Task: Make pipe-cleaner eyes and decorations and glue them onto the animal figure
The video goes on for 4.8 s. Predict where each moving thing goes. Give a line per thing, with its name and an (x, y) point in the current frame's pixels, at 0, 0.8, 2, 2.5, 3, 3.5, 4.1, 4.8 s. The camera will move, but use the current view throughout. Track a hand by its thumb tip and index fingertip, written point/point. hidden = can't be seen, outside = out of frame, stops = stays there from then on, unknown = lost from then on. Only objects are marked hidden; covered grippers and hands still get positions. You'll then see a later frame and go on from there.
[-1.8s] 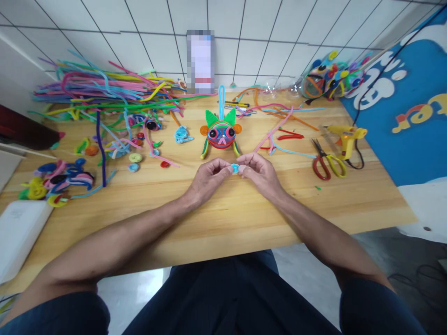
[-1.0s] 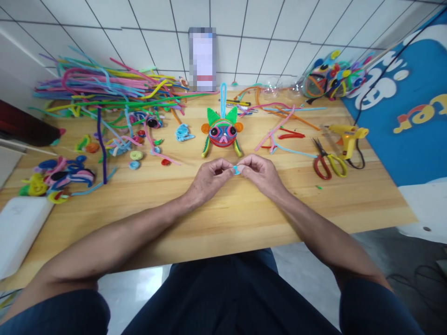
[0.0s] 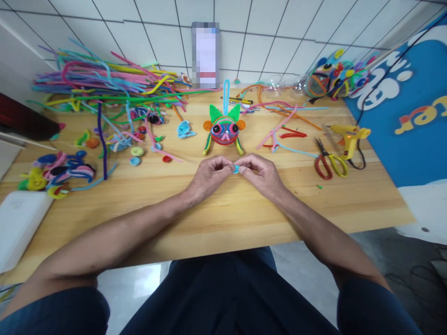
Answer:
left hand: (237, 167)/(232, 171) (239, 169)/(235, 171) (232, 179)/(232, 177) (233, 179)/(233, 177) (235, 177)/(237, 175) (237, 169)/(234, 169) stops
right hand: (239, 168)/(235, 168) (240, 165)/(241, 169) (245, 175)/(240, 176) (244, 174)/(240, 173) (243, 178)/(242, 177) (238, 170)/(237, 167) (241, 167)/(243, 171) (241, 168)/(243, 172)

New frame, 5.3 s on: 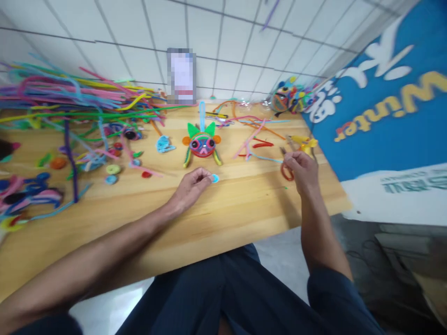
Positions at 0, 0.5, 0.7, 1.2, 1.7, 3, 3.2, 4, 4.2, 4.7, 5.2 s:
yellow hot glue gun: (306, 143) (304, 145) (309, 140) (263, 150) (251, 160) stops
left hand: (216, 177)/(209, 182) (221, 176)/(214, 181) (224, 174)/(217, 179) stops
right hand: (284, 157)/(284, 159) (301, 154)/(308, 152) (302, 148)/(306, 146) (252, 162)/(262, 159) (250, 167)/(254, 166) (252, 169)/(255, 169) stops

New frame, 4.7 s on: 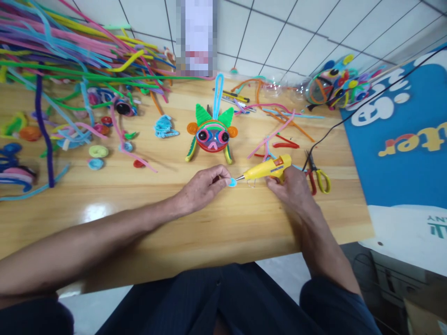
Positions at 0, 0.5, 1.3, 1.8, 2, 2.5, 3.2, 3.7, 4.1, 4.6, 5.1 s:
small light-blue pipe-cleaner coil: (232, 182) (232, 180) (233, 186) (230, 184) (220, 188) (222, 208) (238, 215) (233, 210) stops
yellow hot glue gun: (271, 167) (271, 168) (362, 157) (353, 162) stops
left hand: (231, 181)/(228, 185) (232, 178)/(227, 183) (233, 185)/(228, 187) (238, 186)/(222, 184) (227, 189)/(214, 188) (227, 212)/(217, 207) (235, 216)/(231, 217) (232, 213)/(229, 214) stops
right hand: (270, 176)/(274, 179) (271, 177)/(275, 179) (345, 162)/(355, 163) (334, 169)/(353, 172) (339, 171)/(354, 175) (326, 194)/(329, 195) (242, 218)/(242, 226) (238, 212)/(238, 222) stops

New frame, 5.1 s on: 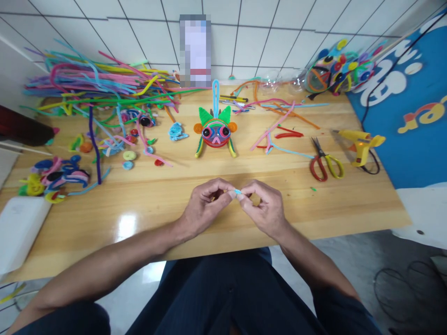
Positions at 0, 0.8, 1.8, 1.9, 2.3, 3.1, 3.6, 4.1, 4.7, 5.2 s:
small light-blue pipe-cleaner coil: (237, 192) (236, 192) (228, 185) (227, 185) (228, 187) (229, 186) (230, 188) (229, 189) (220, 177) (196, 170)
left hand: (235, 194)/(236, 196) (233, 194)/(233, 197) (229, 183)/(224, 188) (229, 184)/(225, 189) (231, 185)/(225, 189) (230, 186)/(225, 191) (231, 188)/(226, 191) (230, 187)/(226, 191) (222, 175)/(215, 181) (198, 168)/(191, 173)
right hand: (242, 194)/(243, 202) (238, 194)/(239, 201) (233, 189)/(233, 191) (231, 190)/(232, 192) (238, 186)/(237, 191) (233, 192)/(234, 191) (234, 189)/(234, 193) (249, 189)/(250, 198) (300, 297)/(267, 273) (246, 291)/(235, 284)

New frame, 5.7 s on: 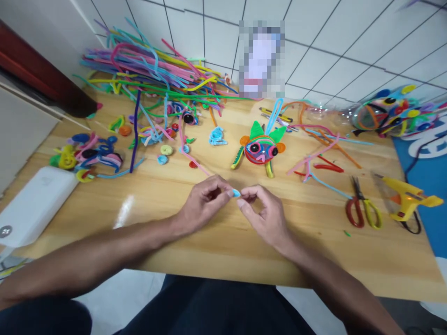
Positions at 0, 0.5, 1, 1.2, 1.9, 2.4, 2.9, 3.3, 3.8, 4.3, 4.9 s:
small light-blue pipe-cleaner coil: (236, 194) (241, 207) (240, 202) (239, 199) (239, 196) (240, 199) (245, 236) (244, 224) (244, 217) (241, 201) (240, 200)
left hand: (234, 191)/(232, 195) (233, 208)/(242, 205) (235, 203)/(241, 201) (235, 199)/(235, 201) (236, 198)/(234, 199) (236, 202)/(237, 203) (233, 234)/(243, 235) (235, 224)/(244, 224) (237, 217)/(243, 217) (239, 202)/(235, 206) (239, 202)/(236, 205)
right hand: (239, 200)/(240, 198) (241, 207)/(240, 205) (241, 203)/(241, 204) (241, 200)/(242, 205) (237, 200)/(241, 203) (242, 201)/(244, 207) (245, 232)/(244, 236) (246, 219)/(243, 224) (245, 218)/(245, 212) (243, 204)/(245, 210) (241, 201)/(244, 209)

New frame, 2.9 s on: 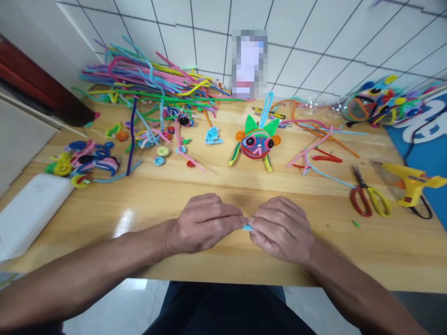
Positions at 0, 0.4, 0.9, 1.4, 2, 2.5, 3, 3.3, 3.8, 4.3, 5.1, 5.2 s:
small light-blue pipe-cleaner coil: (247, 227) (246, 215) (245, 208) (241, 195) (240, 194) (238, 192) (232, 184) (244, 187) (250, 184) stops
left hand: (235, 225)/(246, 225) (236, 216)/(246, 214) (238, 209)/(244, 209) (239, 195)/(235, 200) (239, 195)/(236, 201) (236, 193)/(234, 197) (236, 183)/(226, 187) (249, 187)/(238, 189) (249, 184)/(246, 186) (245, 182)/(241, 181) (248, 185)/(241, 187) (246, 185)/(241, 187)
right hand: (248, 223)/(247, 228) (247, 212)/(244, 215) (246, 210)/(246, 203) (243, 198)/(246, 203) (242, 196)/(245, 204) (239, 195)/(242, 200) (245, 188)/(244, 190) (243, 191)/(244, 193) (251, 186)/(252, 193) (248, 186)/(250, 193) stops

